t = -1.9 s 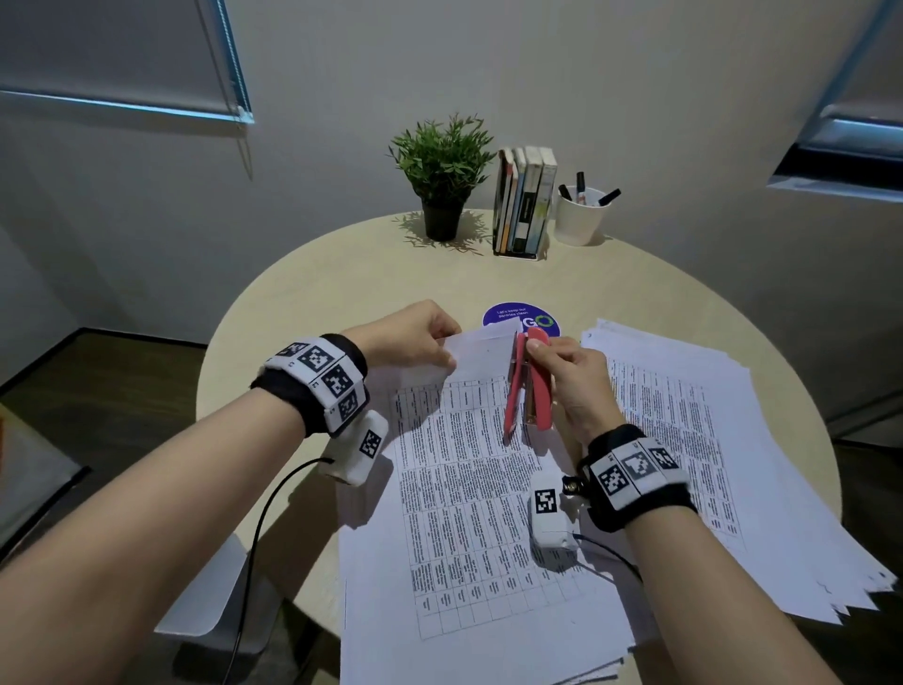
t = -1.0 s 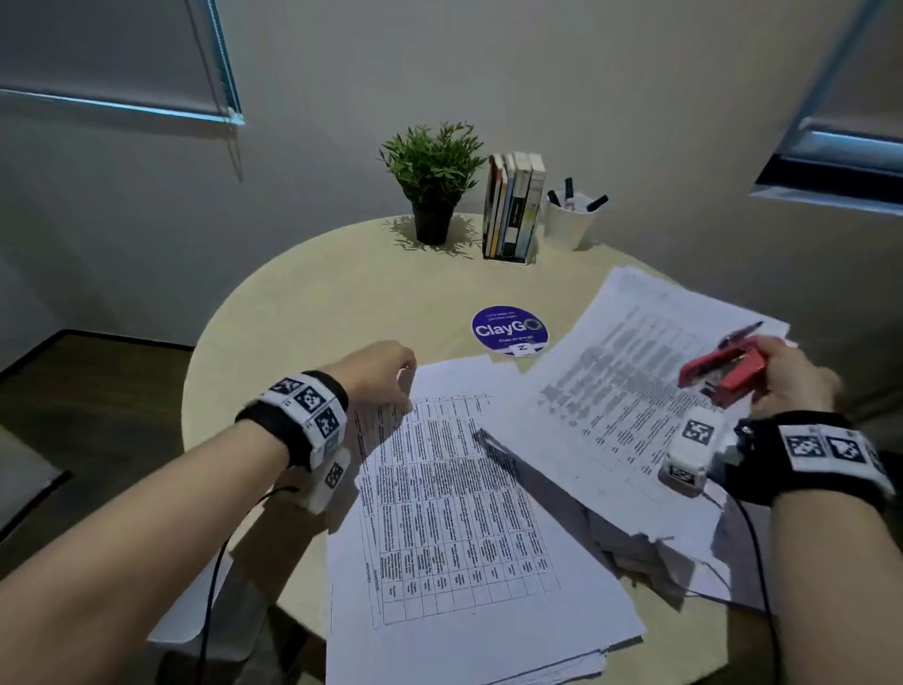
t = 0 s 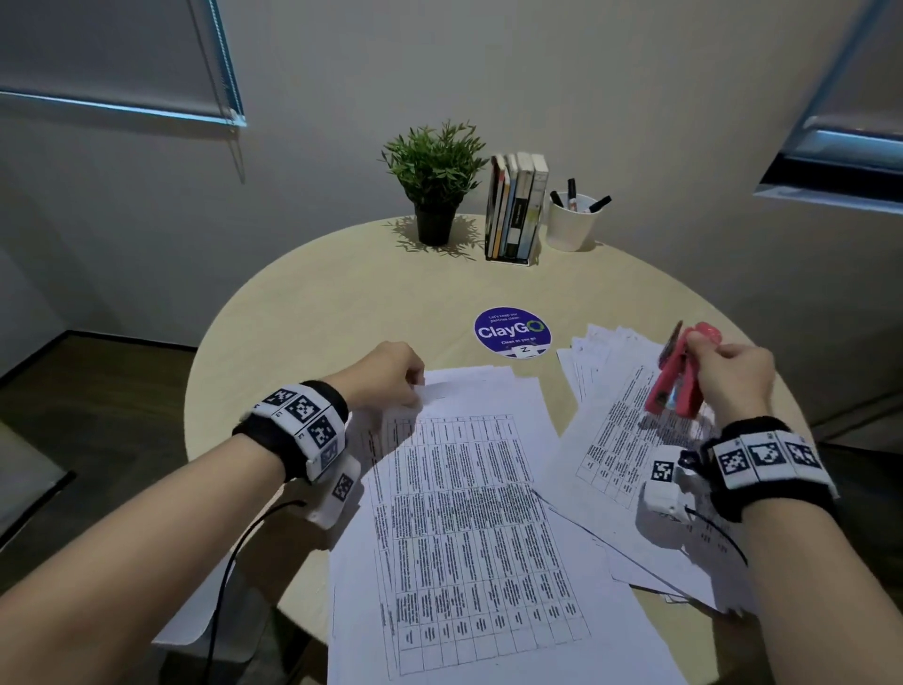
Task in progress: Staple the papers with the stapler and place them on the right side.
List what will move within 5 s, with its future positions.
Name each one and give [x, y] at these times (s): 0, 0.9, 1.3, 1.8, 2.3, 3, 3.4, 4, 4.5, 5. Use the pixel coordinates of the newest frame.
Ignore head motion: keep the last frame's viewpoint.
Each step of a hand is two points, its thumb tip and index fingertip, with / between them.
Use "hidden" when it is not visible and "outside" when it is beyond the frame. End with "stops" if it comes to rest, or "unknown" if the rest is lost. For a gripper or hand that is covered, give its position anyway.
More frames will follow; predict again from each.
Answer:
red stapler: [680, 371] [477, 430] [466, 428] [464, 423] [506, 379] [490, 383] [624, 343] [681, 392] [495, 406] [454, 435]
set of printed papers: [473, 534] [468, 535] [466, 536] [459, 534] [466, 521] [411, 446] [541, 410] [613, 450] [601, 451] [601, 451]
left hand: [413, 401]/[414, 395] [436, 463]/[415, 424] [435, 466]/[410, 421] [433, 467]/[411, 422] [417, 409]/[406, 398] [406, 297]/[412, 303] [414, 342]/[407, 315] [412, 421]/[410, 358] [389, 380]/[398, 383] [402, 397]/[393, 402]
right hand: [690, 333]/[684, 352] [460, 391]/[477, 386] [451, 383]/[464, 383] [458, 369]/[466, 373] [507, 339]/[510, 374] [478, 337]/[477, 368] [619, 290]/[622, 317] [680, 344]/[696, 380] [479, 355]/[495, 388] [440, 388]/[460, 390]

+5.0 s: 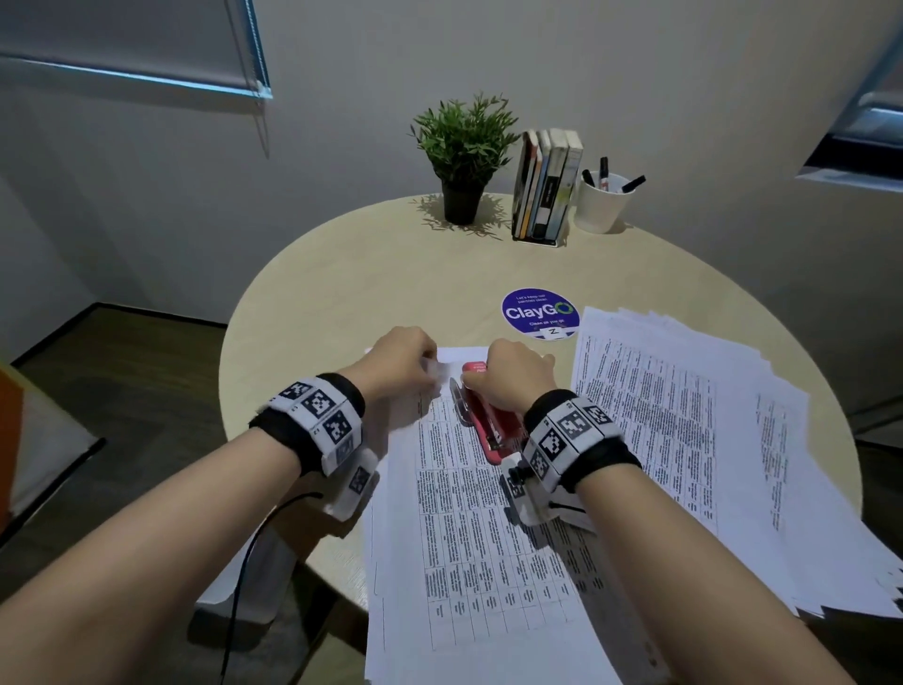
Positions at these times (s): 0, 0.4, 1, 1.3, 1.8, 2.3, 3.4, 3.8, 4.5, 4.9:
red stapler: [484, 414] [495, 425] [482, 415] [478, 408] [532, 370] [568, 322] [685, 385] [589, 378] [470, 422] [461, 414]
set of printed papers: [494, 516] [494, 522] [492, 523] [483, 523] [496, 507] [505, 327] [656, 440] [668, 424] stops
set of printed papers: hidden hidden hidden hidden hidden [485, 555] [485, 496] [484, 506] [474, 534] [470, 528]
left hand: [432, 374]/[423, 379] [437, 403]/[439, 404] [442, 447]/[431, 412] [441, 454]/[425, 417] [418, 384]/[414, 382] [405, 185]/[393, 171] [433, 358]/[439, 361] [435, 371]/[438, 363] [427, 451]/[405, 422] [422, 452]/[412, 411]
right hand: [471, 367]/[490, 369] [473, 383]/[493, 371] [467, 368]/[479, 368] [464, 359]/[475, 360] [517, 321]/[520, 357] [573, 261]/[562, 302] [683, 338]/[691, 376] [576, 329]/[590, 367] [447, 380]/[467, 373] [441, 368]/[458, 367]

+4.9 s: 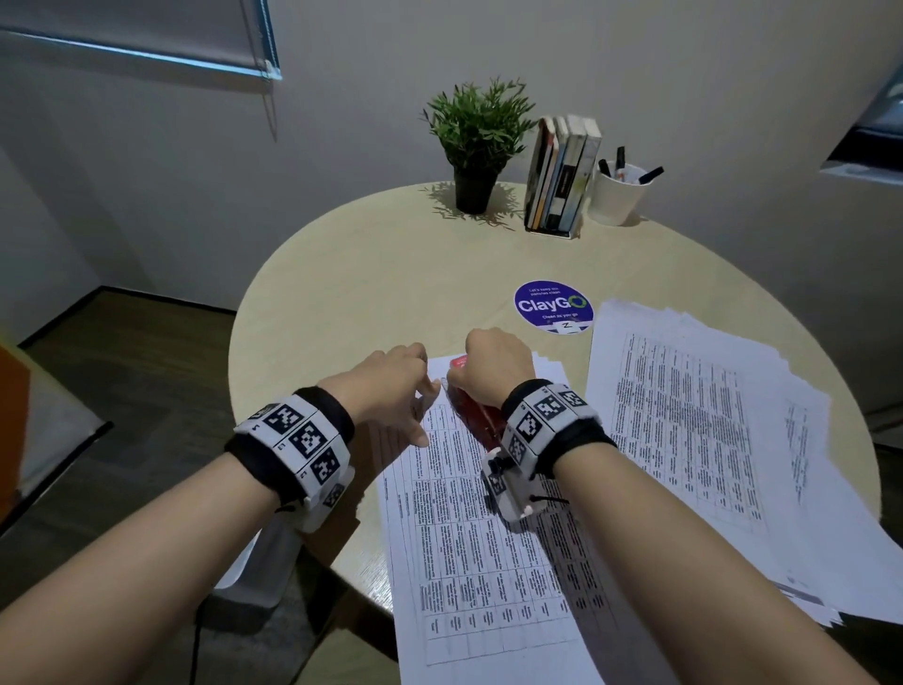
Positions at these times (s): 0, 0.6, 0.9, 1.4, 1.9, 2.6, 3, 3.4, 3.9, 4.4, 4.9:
red stapler: [474, 407] [463, 394] [470, 371] [550, 356] [720, 348] [658, 369] [527, 413] [510, 409] [501, 401] [496, 394] [538, 342]
set of printed papers: [483, 523] [485, 515] [476, 509] [474, 383] [652, 397] [703, 432] stops
set of printed papers: hidden hidden hidden [512, 517] [512, 517] [512, 517] [516, 530] [504, 527] [498, 523] [491, 520] [507, 500]
left hand: [434, 445]/[423, 402] [431, 441]/[419, 404] [426, 395]/[430, 366] [415, 235]/[421, 243] [418, 382]/[412, 336] [477, 396]/[481, 342] [473, 438]/[456, 389] [472, 440]/[463, 385] [468, 437]/[460, 379] [472, 436]/[459, 388] [479, 352]/[475, 357]
right hand: [454, 360]/[471, 360] [459, 340]/[468, 346] [460, 326]/[481, 351] [542, 304]/[540, 345] [710, 294]/[709, 311] [649, 317]/[657, 354] [505, 368]/[532, 370] [494, 361]/[510, 359] [492, 348]/[506, 352] [497, 343]/[504, 352] [546, 288]/[537, 335]

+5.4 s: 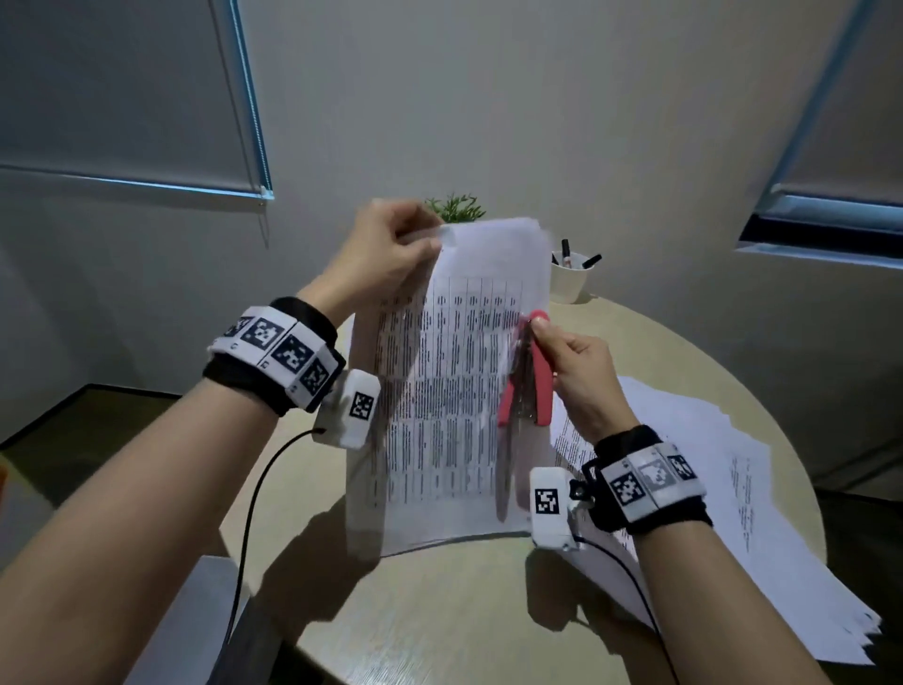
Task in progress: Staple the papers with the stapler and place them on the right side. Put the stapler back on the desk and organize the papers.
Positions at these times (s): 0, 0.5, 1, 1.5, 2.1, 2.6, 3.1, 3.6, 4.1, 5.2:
red stapler: [529, 373] [604, 365] [491, 400] [247, 426] [111, 493] [117, 507] [109, 506] [118, 508] [119, 508] [109, 497]
set of printed papers: [444, 388] [517, 403] [506, 481] [521, 470] stops
left hand: [438, 242]/[440, 231] [450, 364]/[457, 339] [431, 403]/[402, 371] [258, 402]/[264, 388] [118, 489]/[130, 467] [124, 510]/[134, 495] [104, 487]/[110, 484] [104, 507]/[98, 515] [100, 504]/[94, 515] [69, 464]/[75, 473]
right hand: [533, 322]/[517, 353] [617, 309]/[605, 358] [512, 354]/[509, 393] [267, 376]/[281, 411] [135, 453]/[143, 481] [127, 477]/[139, 500] [128, 472]/[136, 496] [134, 477]/[146, 497] [136, 476]/[154, 496] [123, 478]/[141, 486]

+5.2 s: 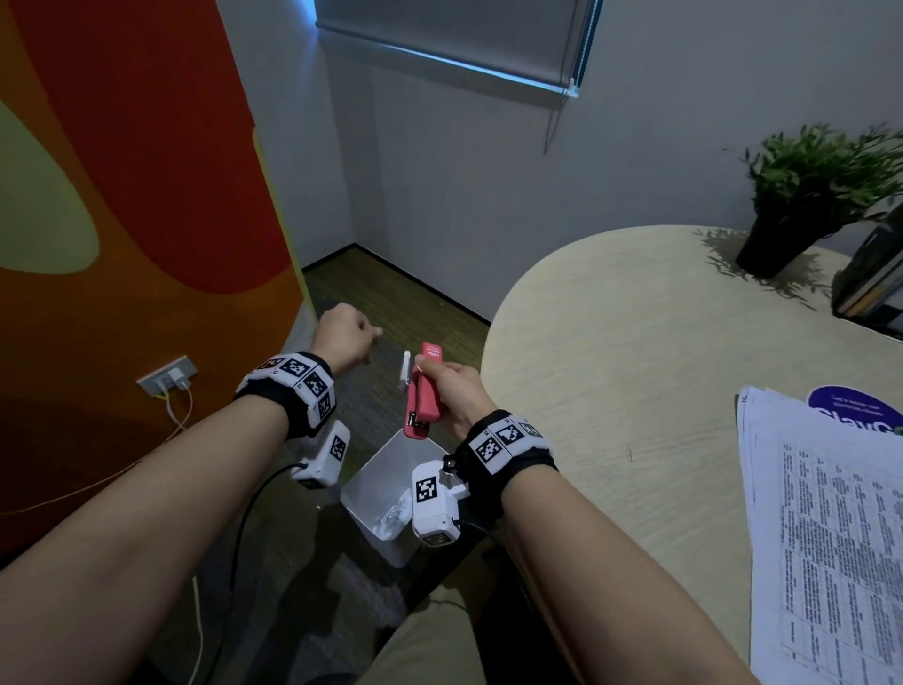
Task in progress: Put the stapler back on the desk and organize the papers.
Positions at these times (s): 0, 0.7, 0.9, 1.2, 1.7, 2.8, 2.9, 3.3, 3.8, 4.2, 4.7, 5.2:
red stapler: [423, 391] [728, 457] [790, 475] [781, 503] [758, 505] stops
set of printed papers: [835, 544] [835, 544] [835, 544] [835, 544] [854, 595] outside outside outside outside outside outside outside
left hand: [375, 330]/[376, 339] [651, 422]/[668, 357] [653, 430]/[645, 401] [695, 446]/[667, 391] [840, 492]/[782, 453] outside outside outside outside outside outside outside
right hand: [413, 362]/[419, 372] [649, 369]/[623, 392] [705, 402]/[679, 417] outside outside outside outside outside outside outside outside outside

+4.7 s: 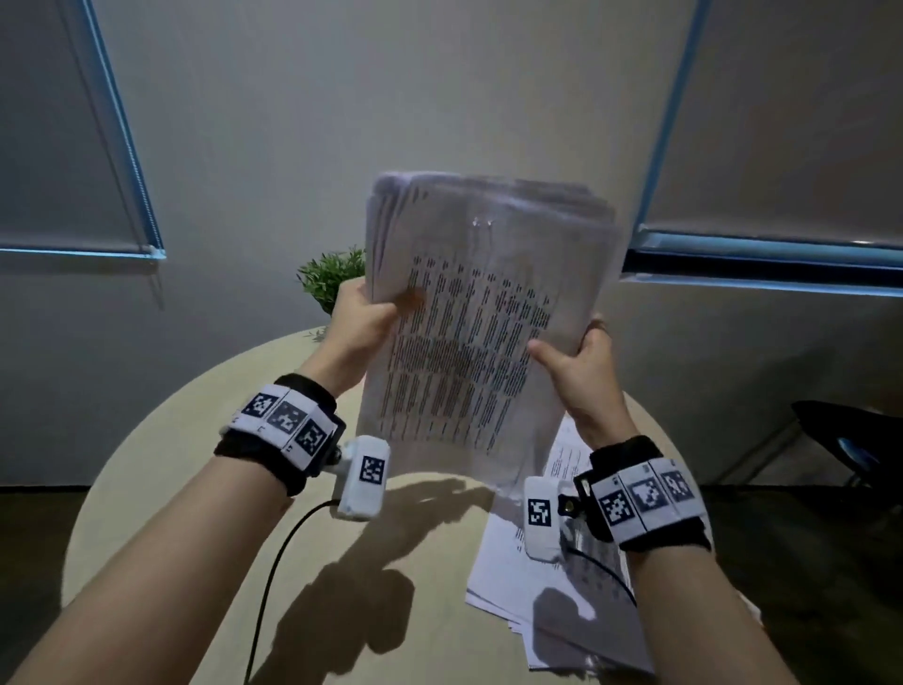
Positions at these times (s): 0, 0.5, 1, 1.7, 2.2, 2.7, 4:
set of printed papers: [473, 332] [445, 334] [421, 357] [455, 434] [454, 431] [460, 432] [430, 342]
left hand: [428, 297]/[426, 287] [405, 316]/[402, 300] [366, 339]/[369, 326] [367, 394]/[366, 368] [370, 380]/[370, 357] [374, 379]/[373, 358] [382, 322]/[331, 283]
right hand: [527, 336]/[552, 313] [532, 324]/[541, 300] [505, 428]/[499, 425] [577, 408]/[568, 379] [573, 406]/[572, 376] [576, 412]/[575, 382] [518, 347]/[510, 344]

